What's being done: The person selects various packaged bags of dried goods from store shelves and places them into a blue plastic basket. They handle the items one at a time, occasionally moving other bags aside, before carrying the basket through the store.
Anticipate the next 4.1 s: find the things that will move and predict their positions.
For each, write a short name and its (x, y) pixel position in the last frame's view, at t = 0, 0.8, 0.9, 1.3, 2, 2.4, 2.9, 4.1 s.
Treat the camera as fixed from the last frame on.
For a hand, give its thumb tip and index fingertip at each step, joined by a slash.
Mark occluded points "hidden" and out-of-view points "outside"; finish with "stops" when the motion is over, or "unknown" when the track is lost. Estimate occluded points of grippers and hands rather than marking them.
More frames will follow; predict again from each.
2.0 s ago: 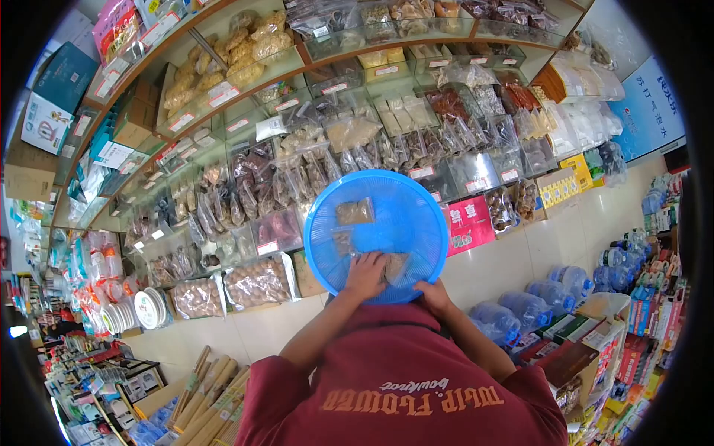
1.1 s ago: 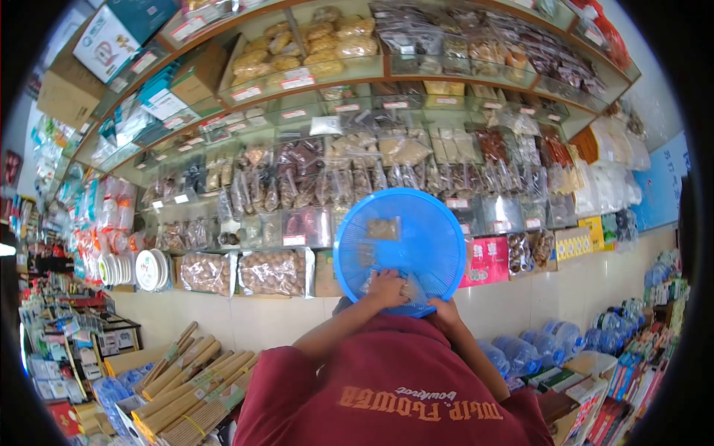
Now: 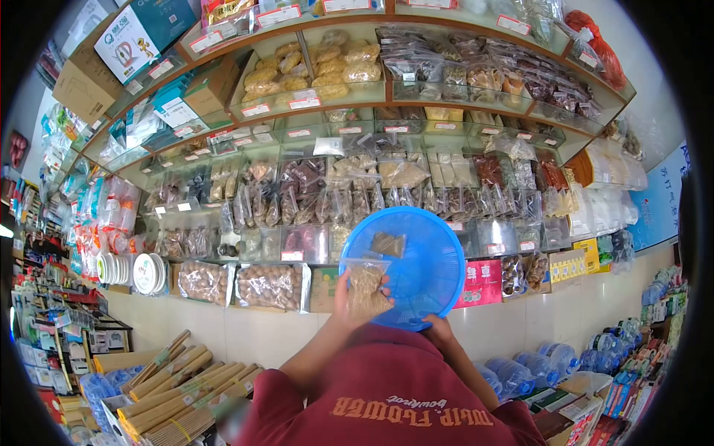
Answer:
blue plastic basket: (403, 268) (449, 283) (457, 289) (463, 303) (466, 320) (464, 301) (428, 267) (384, 317)
clear bag of tan grains: (365, 288) (375, 272) (376, 263) (385, 163) (393, 166) stops
small clear bag of white seeds: hidden (414, 293) (421, 297) (430, 311) (431, 323) (430, 310) (400, 287) (368, 334)
small clear bag of olive-brown spice: (387, 244) (447, 263) (455, 269) (463, 282) (467, 299) (465, 277) (421, 240) (379, 295)
small clear bag of brown pieces: hidden (425, 269) (434, 274) (442, 287) (447, 300) (443, 283) (401, 259) (358, 307)
left hand: (347, 269)/(378, 267) (362, 254)/(385, 256) (363, 244)/(382, 248) (386, 154)/(393, 158) (403, 179)/(398, 176) (411, 206)/(415, 196) (392, 294)/(392, 288) (353, 341)/(363, 326)
right hand: (425, 318)/(420, 303) (447, 328)/(444, 319) (449, 335)/(448, 329) (456, 348)/(457, 346) (451, 361)/(453, 359) (460, 347)/(461, 343) (439, 320)/(437, 314) (386, 368)/(384, 362)

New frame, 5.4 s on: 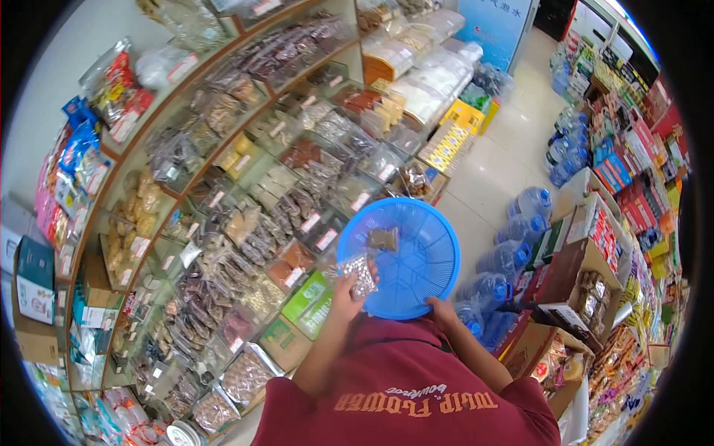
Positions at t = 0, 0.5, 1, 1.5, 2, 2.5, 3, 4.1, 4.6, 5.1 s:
blue plastic basket: (398, 258) (424, 233) (439, 176) (440, 155) (427, 135) (417, 175) (373, 199) (358, 271) (371, 213) (361, 200)
small clear bag of white seeds: (357, 275) (387, 253) (349, 158) (332, 128) stops
small clear bag of olive-brown spice: (383, 239) (411, 213) (424, 160) (421, 142) (407, 133) (398, 184) (351, 210) (337, 284) (357, 218) hidden
small clear bag of brown pieces: hidden (395, 226) (411, 176) (412, 158) (411, 151) (413, 200) (362, 230) hidden hidden (353, 225)
left hand: (355, 276)/(361, 266) (387, 240)/(395, 236) (347, 141)/(350, 140) (359, 153)/(353, 151) (396, 264)/(397, 266) (445, 288)/(449, 290) (408, 306)/(411, 311) (345, 279)/(320, 278) (347, 213)/(336, 222) (336, 197)/(334, 200)
right hand: (427, 305)/(423, 299) (445, 280)/(442, 270) (465, 208)/(464, 204) (471, 179)/(464, 177) (469, 140)/(460, 140) (459, 160)/(448, 163) (423, 192)/(411, 195) (403, 239)/(397, 238) (419, 211)/(411, 210) (407, 205)/(403, 205)

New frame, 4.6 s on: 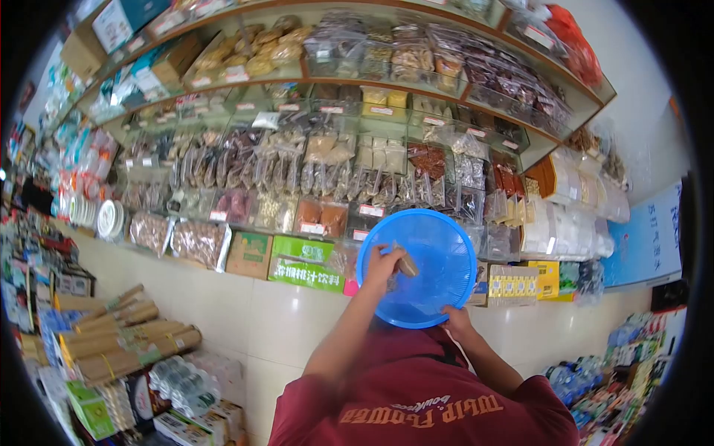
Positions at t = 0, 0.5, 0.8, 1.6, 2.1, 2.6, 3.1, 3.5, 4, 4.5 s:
blue plastic basket: (416, 268) (422, 251) (388, 240) (292, 274) (235, 282) (201, 275) (164, 235) (167, 219) (156, 204) (170, 210)
small clear bag of brown pieces: hidden (395, 258) (367, 251) (291, 299) (246, 305) (159, 298) (122, 257) (111, 236) (112, 217) (113, 190)
left hand: (403, 251)/(388, 244) (411, 228)/(407, 226) (383, 268)/(379, 250) (294, 304)/(281, 294) (255, 309)/(241, 297) (147, 303)/(156, 287) (107, 266)/(119, 251) (98, 245)/(113, 229) (101, 218)/(115, 209) (103, 189)/(118, 183)
right hand: (443, 311)/(441, 302) (443, 296)/(441, 292) (426, 278)/(425, 275) (342, 284)/(340, 283) (277, 297)/(276, 291) (232, 283)/(234, 282) (189, 248)/(191, 249) (186, 235)/(187, 235) (166, 225)/(168, 223) (162, 244)/(168, 240)

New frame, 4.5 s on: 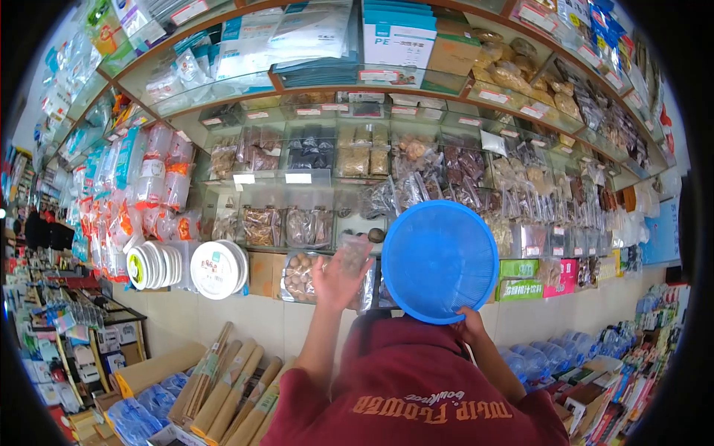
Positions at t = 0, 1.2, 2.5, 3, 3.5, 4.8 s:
blue plastic basket: (440, 262) (477, 263) (422, 290) (360, 302) (320, 291) (312, 255)
small clear bag of brown pieces: (353, 255) (410, 249) hidden hidden hidden hidden
left hand: (318, 255)/(352, 238) (390, 239)/(413, 228) (379, 337)/(377, 333) (316, 360)/(319, 363) (309, 383)/(314, 384) (271, 300)/(271, 300)
right hand: (459, 310)/(455, 302) (489, 312)/(485, 306) (457, 325)/(453, 318) (396, 334)/(394, 328) (359, 324)/(358, 318) (337, 295)/(338, 292)

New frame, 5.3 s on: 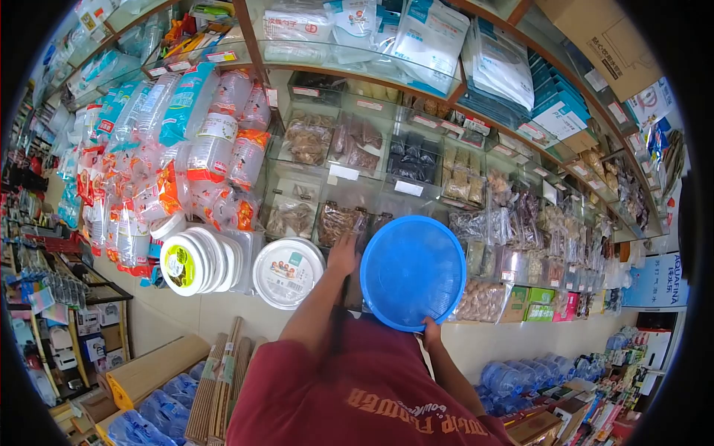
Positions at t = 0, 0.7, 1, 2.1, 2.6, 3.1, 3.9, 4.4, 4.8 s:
clear bag of brown bark sticks: (339, 224) (338, 220) (358, 204) (423, 273) (422, 273) (423, 274) (423, 274) (424, 281) (426, 282)
small clear bag of pale dried slices: (290, 219) (290, 219) (290, 219) (290, 219) (290, 219) (288, 211) (352, 268) (401, 283) (405, 287)
left hand: (356, 251)/(354, 234) (337, 230)/(335, 226) (355, 215)/(343, 216) (312, 208)/(312, 210) (305, 223)/(300, 220) (298, 219)/(293, 219) (343, 251)/(348, 268) (402, 327)/(400, 319) (388, 328)/(387, 322)

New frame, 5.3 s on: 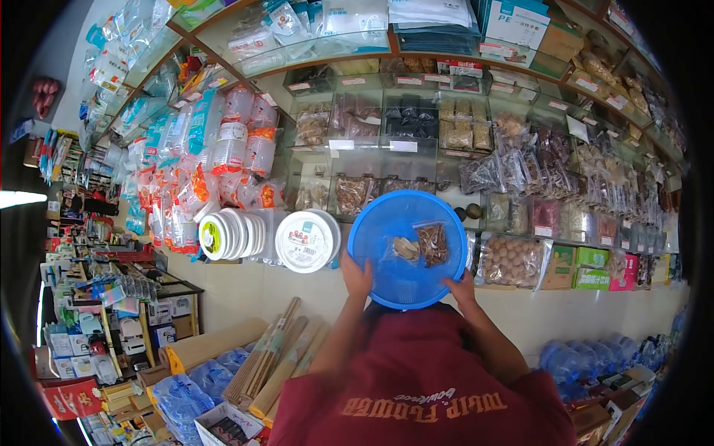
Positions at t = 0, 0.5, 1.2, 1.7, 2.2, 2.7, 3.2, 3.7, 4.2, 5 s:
blue plastic basket: (407, 249) (408, 250) (408, 249) (405, 251) (434, 253) (499, 263) (498, 263) (518, 264) stops
clear bag of brown bark sticks: (432, 243) (433, 247) (429, 250) (427, 254) (456, 257) (518, 265) (517, 261) (533, 263) stops
small clear bag of pale dried slices: (405, 249) (406, 250) (404, 247) (401, 248) (428, 250) (494, 260) (492, 261) (510, 260) stops
left hand: (367, 261)/(346, 249) (362, 244)/(350, 244) (359, 240)/(352, 241) (357, 239)/(350, 238) (382, 246)/(377, 239) (458, 257)/(449, 250) (455, 264)/(445, 257) (479, 258)/(471, 247) (477, 258)/(473, 250) (434, 238)/(429, 230)
right hand: (446, 278)/(451, 269) (459, 262)/(463, 260) (453, 272)/(454, 276) (446, 278)/(449, 277) (475, 282)/(478, 275) (537, 281)/(536, 277) (534, 278)/(533, 275) (549, 281)/(554, 278) (548, 281)/(552, 278) (538, 297)/(538, 296)

